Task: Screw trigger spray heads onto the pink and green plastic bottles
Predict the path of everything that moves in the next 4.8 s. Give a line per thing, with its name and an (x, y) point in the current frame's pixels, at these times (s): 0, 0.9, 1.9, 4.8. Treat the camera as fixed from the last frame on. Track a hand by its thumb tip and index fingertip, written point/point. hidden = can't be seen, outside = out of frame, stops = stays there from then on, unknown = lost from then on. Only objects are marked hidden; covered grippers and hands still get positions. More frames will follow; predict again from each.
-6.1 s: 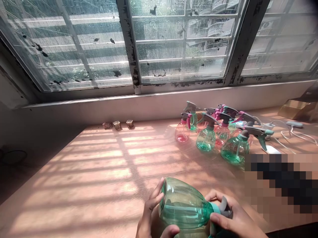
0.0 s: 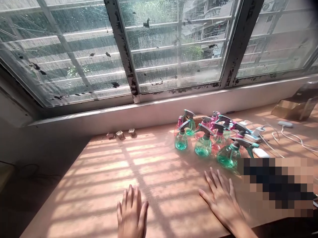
green plastic bottle: (181, 140) (181, 140) (181, 140) (179, 218)
green plastic bottle: (228, 156) (227, 155) (154, 227) (120, 169)
teal and grey spray head: (183, 126) (183, 126) (183, 126) (226, 174)
teal and grey spray head: (243, 144) (237, 140) (226, 180) (199, 163)
left hand: (140, 203)/(136, 190) (151, 205)/(149, 189) (135, 195)/(150, 196) (166, 203)/(171, 199)
right hand: (201, 190)/(205, 173) (234, 140)/(241, 140) (231, 185)/(219, 177) (231, 177)/(221, 167)

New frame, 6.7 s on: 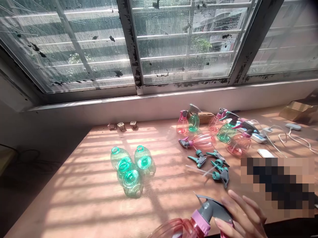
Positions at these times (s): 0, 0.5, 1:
pink plastic bottle: hidden (185, 219) (170, 204)
pink and grey spray head: hidden (203, 192) (238, 165)

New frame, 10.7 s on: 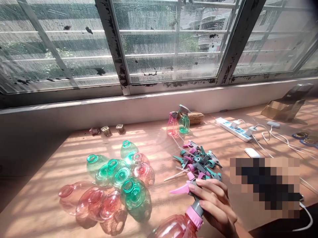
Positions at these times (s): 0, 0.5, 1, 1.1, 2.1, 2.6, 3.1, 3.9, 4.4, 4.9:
green plastic bottle: (184, 124) (184, 124) (184, 124) (184, 124) (184, 124) (184, 124) (184, 124) (170, 120) outside outside
pink plastic bottle: hidden (183, 237) (151, 223) (147, 210) (135, 191) stops
pink plastic bottle: (172, 127) (172, 127) (172, 127) (172, 127) (164, 143) outside outside (153, 148) stops
teal and grey spray head: (184, 110) (184, 110) (184, 110) (184, 110) (184, 110) (184, 110) (184, 110) (193, 113) (202, 143) (212, 174)
pink and grey spray head: hidden (200, 207) (224, 162) (212, 158) hidden hidden hidden hidden hidden hidden
pink and grey spray head: (173, 116) (173, 116) (173, 116) (173, 116) (192, 125) (203, 145) (212, 160) hidden hidden hidden

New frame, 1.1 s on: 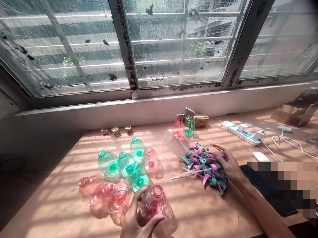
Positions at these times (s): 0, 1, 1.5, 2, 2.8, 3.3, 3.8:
green plastic bottle: (189, 126) (189, 126) (189, 126) (189, 126) (177, 121) outside (157, 231)
pink plastic bottle: (155, 204) (144, 185) stops
pink plastic bottle: (178, 129) (172, 142) outside (154, 235) (160, 147) stops
teal and grey spray head: (190, 112) (190, 112) (190, 112) (190, 112) (199, 114) (208, 144) (218, 174)
pink and grey spray head: (180, 118) (198, 125) (209, 144) (218, 159) hidden hidden hidden
left hand: (155, 210)/(146, 189) (189, 171)/(167, 152) outside outside/(151, 220) (170, 199)/(155, 186) outside outside/(152, 210)
right hand: (214, 152)/(211, 144) (198, 127)/(199, 131) unknown

